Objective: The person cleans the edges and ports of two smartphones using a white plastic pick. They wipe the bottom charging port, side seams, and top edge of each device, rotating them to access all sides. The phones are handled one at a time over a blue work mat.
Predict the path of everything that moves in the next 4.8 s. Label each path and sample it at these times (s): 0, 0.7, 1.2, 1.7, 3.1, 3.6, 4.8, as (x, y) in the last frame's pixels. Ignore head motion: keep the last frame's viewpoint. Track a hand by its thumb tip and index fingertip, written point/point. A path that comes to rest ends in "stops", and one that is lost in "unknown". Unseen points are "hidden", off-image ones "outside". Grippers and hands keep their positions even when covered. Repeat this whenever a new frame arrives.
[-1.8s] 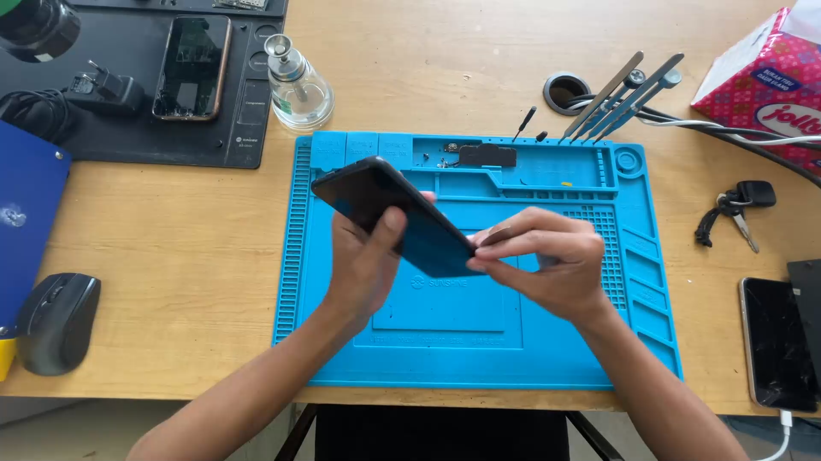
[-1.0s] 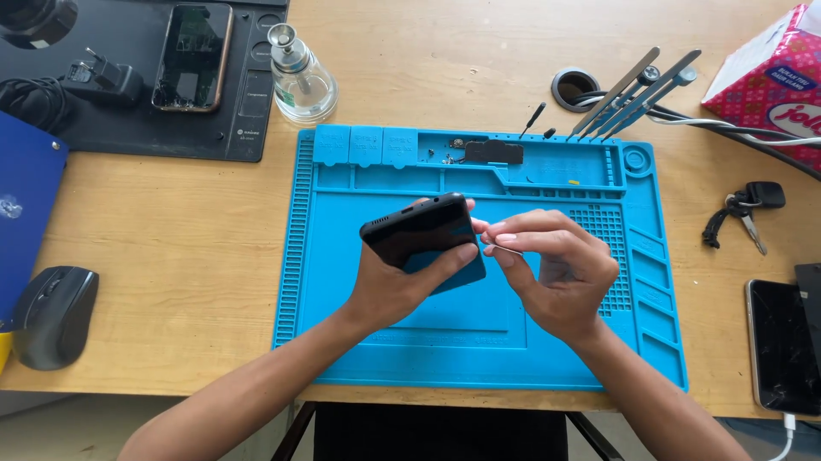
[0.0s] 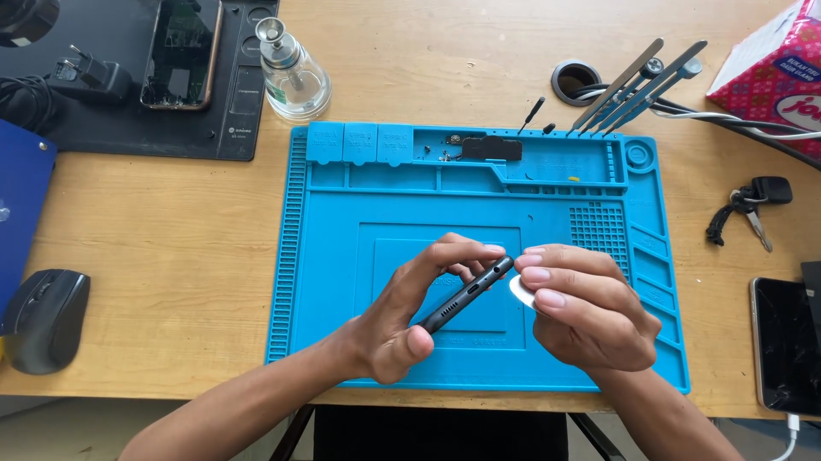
black smartphone: (464, 295) (463, 303) (463, 298) (465, 295) (471, 302) (469, 296) (489, 258)
white plastic pick: (522, 291) (525, 285) (560, 291) (515, 310) (518, 306) (510, 300) (536, 227)
left hand: (423, 336)/(493, 256) (450, 365)/(495, 256) (456, 365)/(495, 252) (457, 357)/(500, 248) (478, 363)/(510, 257) (476, 355)/(508, 252) (448, 275)/(467, 254)
right hand: (521, 298)/(544, 299) (545, 286)/(543, 286) (536, 298)/(535, 307) (518, 318)/(517, 318) (542, 317)/(529, 307) (525, 306)/(520, 306) (556, 217)/(516, 219)

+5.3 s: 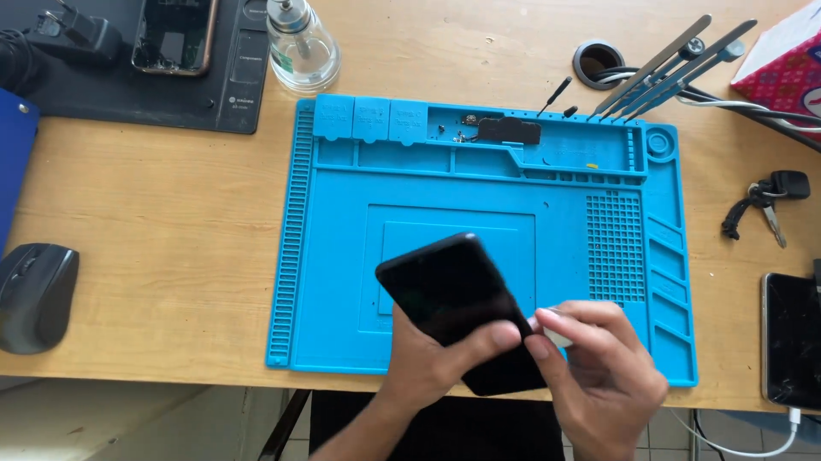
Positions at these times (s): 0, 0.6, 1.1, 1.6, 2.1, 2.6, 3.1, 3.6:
black smartphone: (462, 311) (462, 359) (459, 366) (446, 373) (438, 387) (433, 426) (462, 324) (446, 306)
white plastic pick: (549, 333) (565, 395) (602, 418) (606, 435) (596, 449) (561, 355) (537, 293) (536, 282)
left hand: (514, 328)/(499, 306) (503, 367)/(491, 327) (475, 366)/(465, 323) (441, 365)/(421, 320) (437, 390)/(408, 350) (459, 441)/(408, 405) (354, 308)/(451, 255) (378, 301)/(400, 241)
right hand: (533, 335)/(544, 314) (560, 387)/(554, 376) (600, 418)/(605, 405) (606, 443)/(619, 416) outside/(612, 430) outside/(602, 440) (542, 306)/(544, 286) (481, 432)/(480, 336)

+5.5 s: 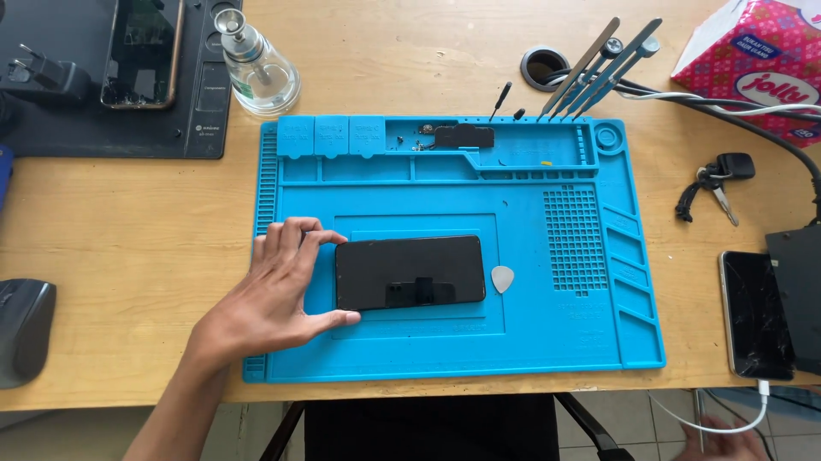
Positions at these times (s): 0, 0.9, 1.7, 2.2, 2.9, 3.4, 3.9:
black smartphone: (409, 271) (411, 276) (413, 275) (409, 277) (424, 291) (577, 329) outside
worn white shelf rack: hidden hidden (683, 417) (717, 432) stops
left hand: (357, 320)/(344, 245) (357, 328)/(344, 252) (358, 328)/(346, 252) (355, 331)/(351, 250) (405, 361)/(383, 251) (560, 356)/(572, 324) outside/(691, 459)

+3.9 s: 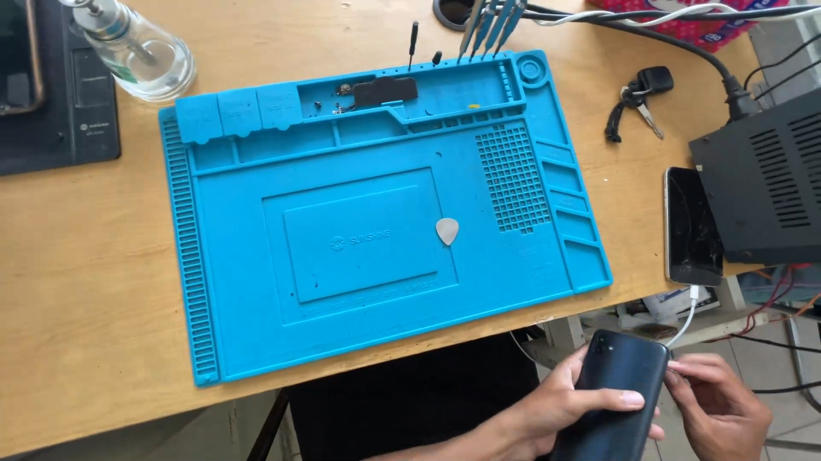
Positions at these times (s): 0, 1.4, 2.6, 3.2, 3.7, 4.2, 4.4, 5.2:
black smartphone: (612, 403) (565, 377) (566, 381) (570, 394) (500, 361) (395, 242) (358, 163) (360, 87)
left hand: (640, 398)/(640, 361) (587, 351)/(580, 328) (597, 362)/(572, 325) (593, 378)/(587, 313) (514, 361)/(508, 276) (386, 242)/(358, 192) (346, 160)/(320, 108) (307, 122)/(303, 103)
right hand: (670, 370)/(670, 366) (621, 354)/(624, 345) (616, 367)/(616, 359) (655, 396)/(657, 379) (659, 383)/(644, 375) (483, 273)/(432, 210) (418, 201)/(354, 174) (374, 145)/(392, 44)

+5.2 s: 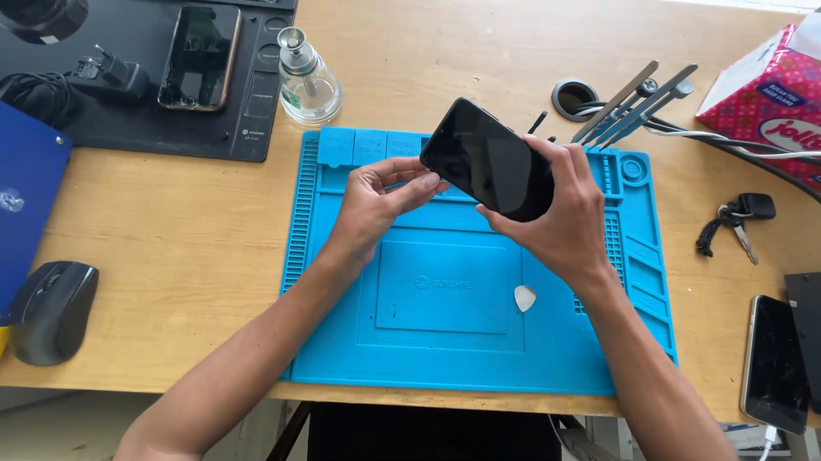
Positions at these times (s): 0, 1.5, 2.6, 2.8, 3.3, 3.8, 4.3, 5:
black smartphone: (490, 160) (557, 129) (537, 140) (538, 140) (486, 251) (498, 254) (502, 261) (485, 256)
white plastic pick: (525, 298) (525, 298) (525, 298) (525, 298) (525, 298) (525, 298) (523, 303) (570, 221)
small black SIM tray: hidden (370, 145) (342, 144) stops
left hand: (439, 179)/(435, 161) (368, 145)/(367, 140) (333, 138)/(340, 135) (334, 128)/(343, 123) (465, 244)/(477, 204) (453, 264)/(467, 238) (450, 282)/(467, 252) (446, 266)/(463, 252)
right hand: (486, 210)/(531, 133) (535, 176)/(606, 118) (521, 185)/(587, 123) (521, 188)/(586, 122) (508, 272)/(473, 224) (534, 306)/(557, 278) (550, 279)/(530, 241) (573, 233)/(569, 223)

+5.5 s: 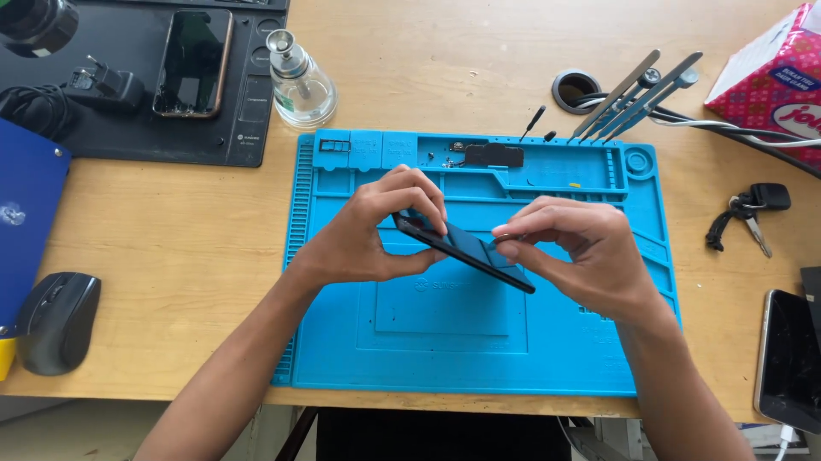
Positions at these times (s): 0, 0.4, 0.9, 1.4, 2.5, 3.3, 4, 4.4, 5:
black smartphone: (464, 251) (464, 248) (461, 248) (469, 249) (476, 244) (470, 246) (465, 244) (463, 234) (465, 243)
white plastic pick: (500, 246) (487, 251) (484, 249) (484, 251) (481, 247) (475, 242) (548, 243) stops
left hand: (446, 257)/(444, 234) (446, 257)/(452, 237) (444, 255)/(451, 236) (454, 254)/(455, 233) (458, 249)/(451, 232) (462, 257)/(457, 238) (451, 233)/(438, 226) (449, 221)/(436, 215) (454, 241)/(444, 213)
right hand: (503, 254)/(496, 233) (489, 260)/(483, 252) (487, 259)/(481, 254) (491, 261)/(483, 262) (482, 255)/(479, 253) (476, 249)/(474, 242) (579, 230)/(581, 193) (592, 379)/(675, 312) (545, 397)/(595, 389)

